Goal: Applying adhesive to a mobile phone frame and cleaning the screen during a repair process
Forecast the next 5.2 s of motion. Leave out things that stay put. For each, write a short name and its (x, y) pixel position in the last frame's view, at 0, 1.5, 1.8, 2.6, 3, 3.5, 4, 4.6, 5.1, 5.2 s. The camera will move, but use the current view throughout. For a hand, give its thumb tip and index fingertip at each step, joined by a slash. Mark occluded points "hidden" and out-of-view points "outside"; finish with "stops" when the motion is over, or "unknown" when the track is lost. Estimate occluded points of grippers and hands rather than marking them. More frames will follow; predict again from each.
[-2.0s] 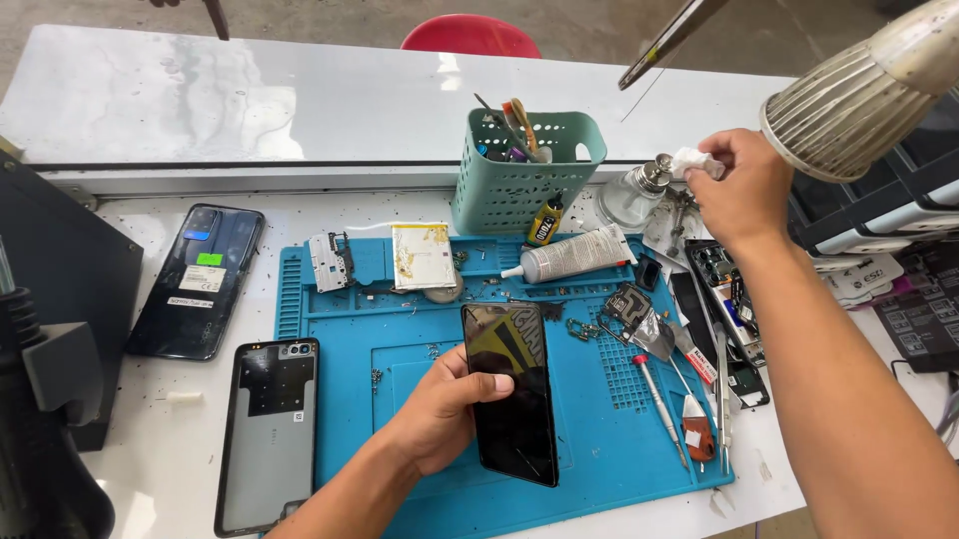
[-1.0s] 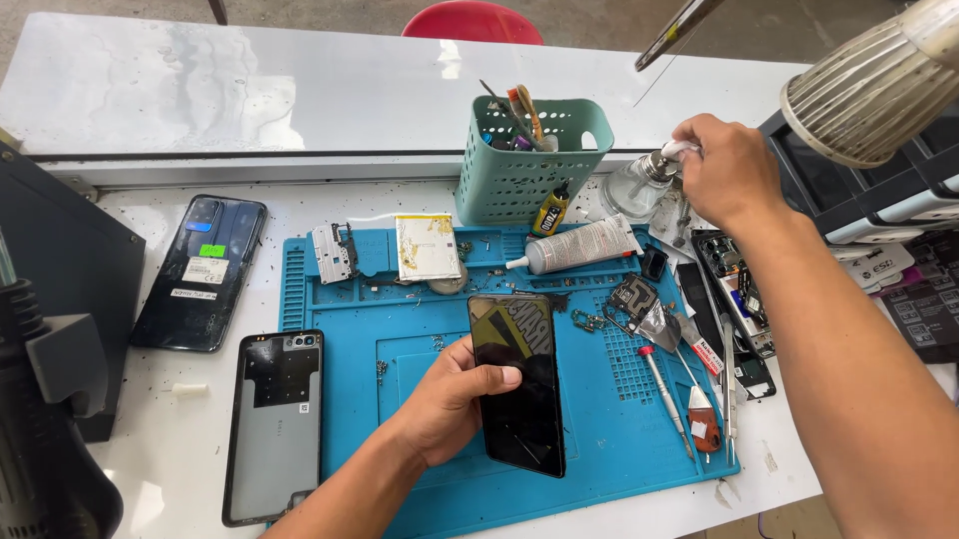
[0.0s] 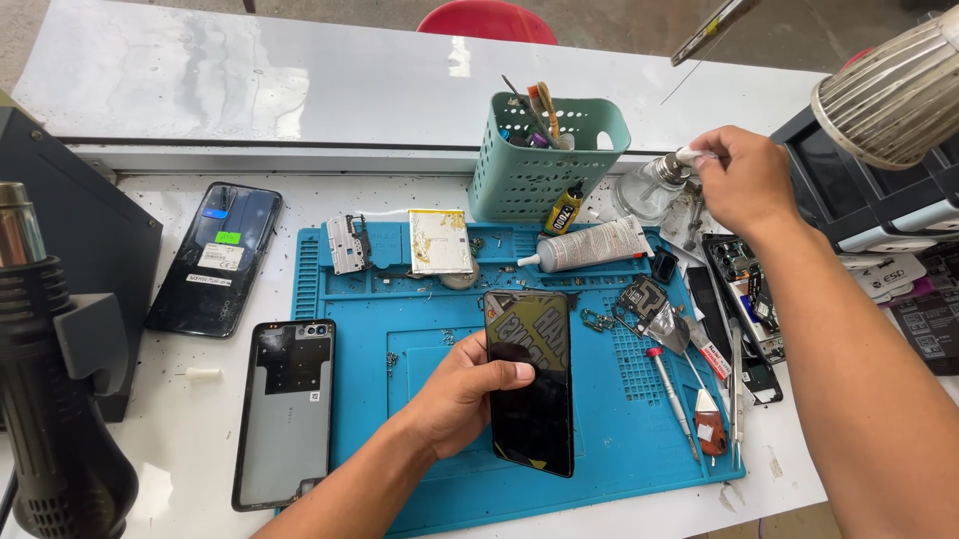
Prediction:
black smartphone: (530, 382) (532, 382) (535, 384) (536, 379) (534, 388) (535, 382) (524, 360) stops
crumpled white tissue: (691, 154) (697, 182) (619, 265) (599, 289) (564, 302) (559, 323) (553, 372) (573, 414) (560, 374) (566, 392)
left hand: (530, 374)/(540, 341) (531, 373)/(534, 344) (538, 374)/(539, 349) (536, 369)/(544, 339) (534, 371)/(540, 347) (530, 367)/(539, 338) (518, 350)/(522, 322) stops
right hand: (701, 159)/(693, 152) (704, 166)/(684, 164) (609, 282)/(603, 245) (614, 289)/(596, 286) (572, 305)/(559, 288) (566, 333)/(557, 316) (565, 386)/(555, 369) (588, 430)/(574, 411) (568, 380)/(560, 372) (574, 397)/(569, 390)

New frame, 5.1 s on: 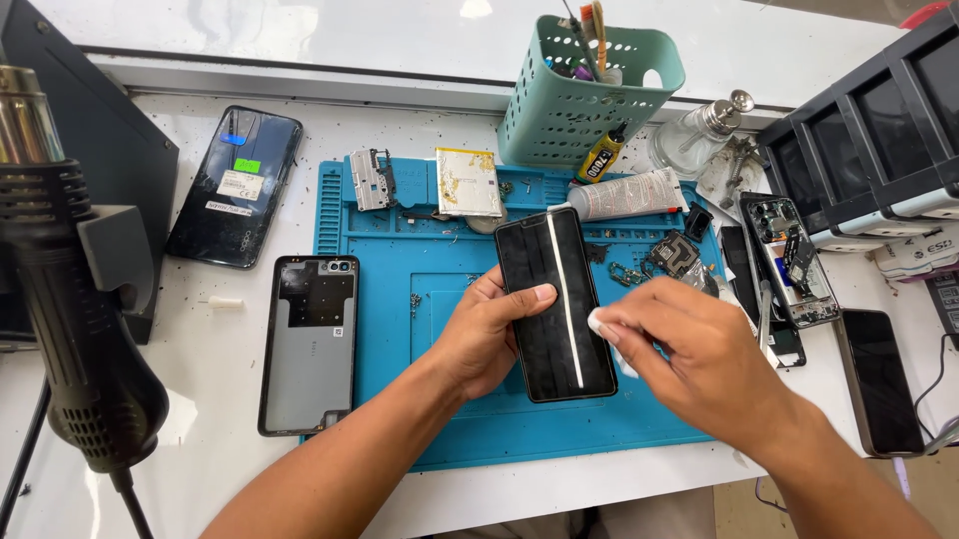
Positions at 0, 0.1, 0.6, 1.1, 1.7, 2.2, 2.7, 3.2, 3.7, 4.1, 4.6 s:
black smartphone: (556, 305) (556, 305) (556, 304) (574, 342) (588, 393) (582, 264) (539, 260) (524, 264) (526, 268) (523, 268) (535, 273)
crumpled white tissue: (599, 323) (604, 342) (612, 387) (687, 386) (668, 367) (656, 355) (581, 367) (591, 356) (581, 338) (557, 356) (613, 364)
left hand: (551, 293)/(549, 270) (552, 294)/(548, 268) (554, 295)/(551, 264) (578, 335)/(555, 330) (591, 374)/(598, 371) (435, 240)/(570, 268) (528, 269)/(533, 260) (539, 274)/(530, 252) (544, 279)/(535, 257) (540, 278)/(532, 259) (551, 287)/(542, 254)
right hand: (607, 329)/(599, 321) (613, 346)/(607, 339) (628, 407)/(613, 387) (697, 368)/(675, 355) (633, 330)/(643, 324) (637, 312)/(653, 306) (565, 361)/(578, 335) (587, 367)/(594, 357) (578, 353)/(583, 352) (556, 375)/(563, 368) (629, 354)/(634, 345)

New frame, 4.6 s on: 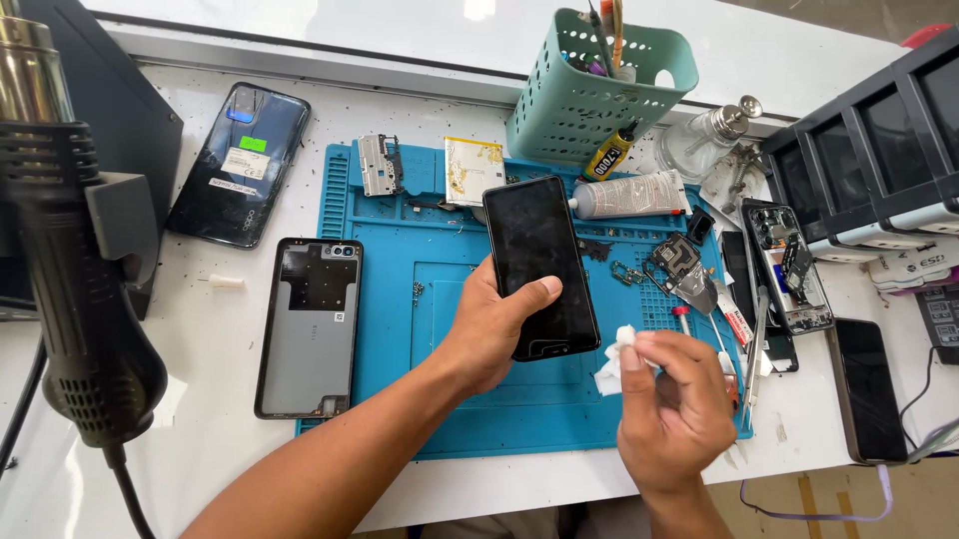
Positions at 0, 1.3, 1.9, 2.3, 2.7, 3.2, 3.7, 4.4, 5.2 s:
black smartphone: (541, 268) (551, 275) (544, 274) (560, 288) (574, 300) (598, 327) (608, 346) (568, 302) (546, 281)
crumpled white tissue: (616, 361) (639, 373) (577, 391) (577, 412) (589, 405) (620, 386) (667, 344) (598, 381) (563, 390)
left hand: (557, 282)/(548, 249) (569, 294)/(560, 265) (567, 305)/(558, 275) (587, 321)/(566, 299) (595, 338)/(570, 317) (612, 366)/(594, 343) (614, 388)/(588, 366) (587, 324)/(574, 307) (571, 297)/(553, 284)
right hand: (632, 352)/(638, 343) (656, 359)/(682, 355) (596, 377)/(600, 360) (592, 385)/(588, 377) (601, 379)/(597, 374) (636, 355)/(641, 348) (688, 310)/(695, 305) (603, 351)/(608, 342) (562, 385)/(571, 376)

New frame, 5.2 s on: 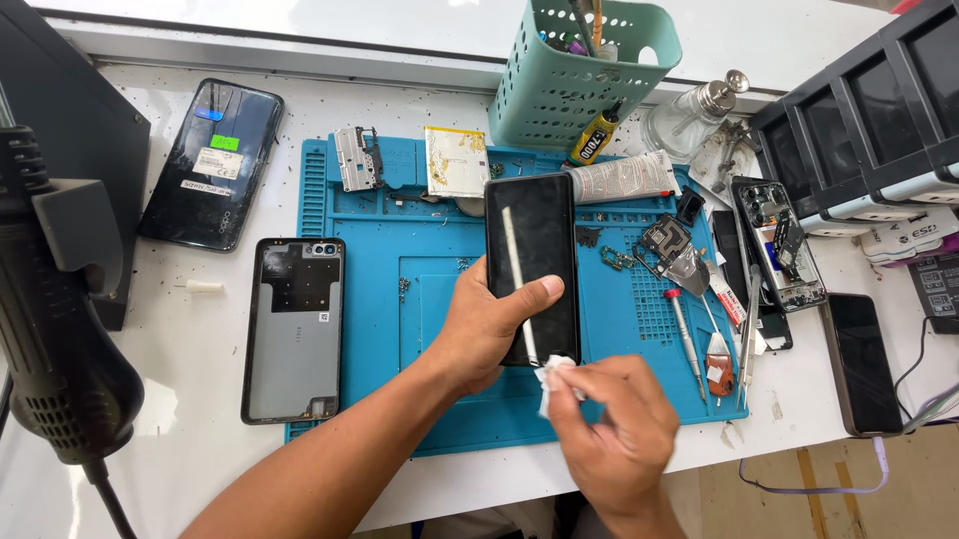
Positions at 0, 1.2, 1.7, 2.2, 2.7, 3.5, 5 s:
black smartphone: (533, 269) (603, 355) (605, 361) (608, 362) (585, 320) (566, 320) (585, 349)
crumpled white tissue: (553, 380) (703, 354) (689, 343) (677, 302) (808, 401) (794, 389) (794, 389)
left hand: (559, 285)/(540, 272) (600, 396)/(585, 375) (599, 401)/(582, 382) (600, 399)/(584, 383) (562, 285)/(601, 282) (559, 282)/(579, 292) (588, 323)/(576, 336)
right hand: (552, 375)/(560, 365) (706, 335)/(706, 322) (694, 327)/(681, 326) (678, 273)/(675, 271) (819, 395)/(843, 382) (806, 393)/(831, 383) (694, 386)/(694, 401)

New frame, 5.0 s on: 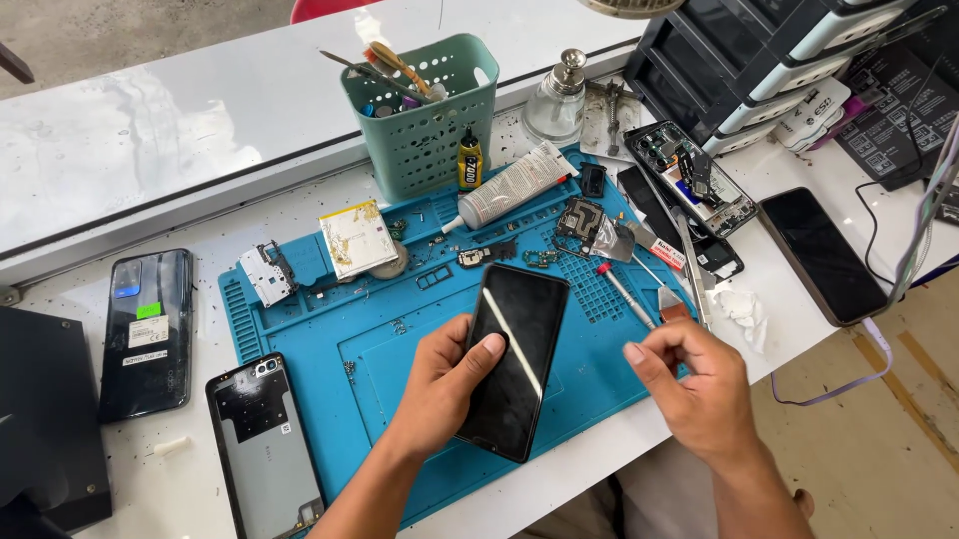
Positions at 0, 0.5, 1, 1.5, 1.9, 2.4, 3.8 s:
black smartphone: (511, 361) (495, 343) (503, 350) (506, 353) (482, 335) (476, 339) (503, 409)
crumpled white tissue: (740, 311) (741, 314) (739, 326) (567, 323) (506, 408) (758, 328) (753, 340)
left hand: (501, 338)/(502, 351) (491, 335)/(496, 310) (495, 341)/(497, 332) (504, 344)/(499, 338) (479, 324)/(479, 317) (471, 319)/(488, 311) (504, 379)/(524, 388)
right hand: (629, 352)/(639, 364) (735, 321)/(750, 284) (752, 301)/(769, 300) (580, 306)/(572, 283) (530, 409)/(506, 399) (780, 323)/(767, 305) (561, 383)/(545, 383)

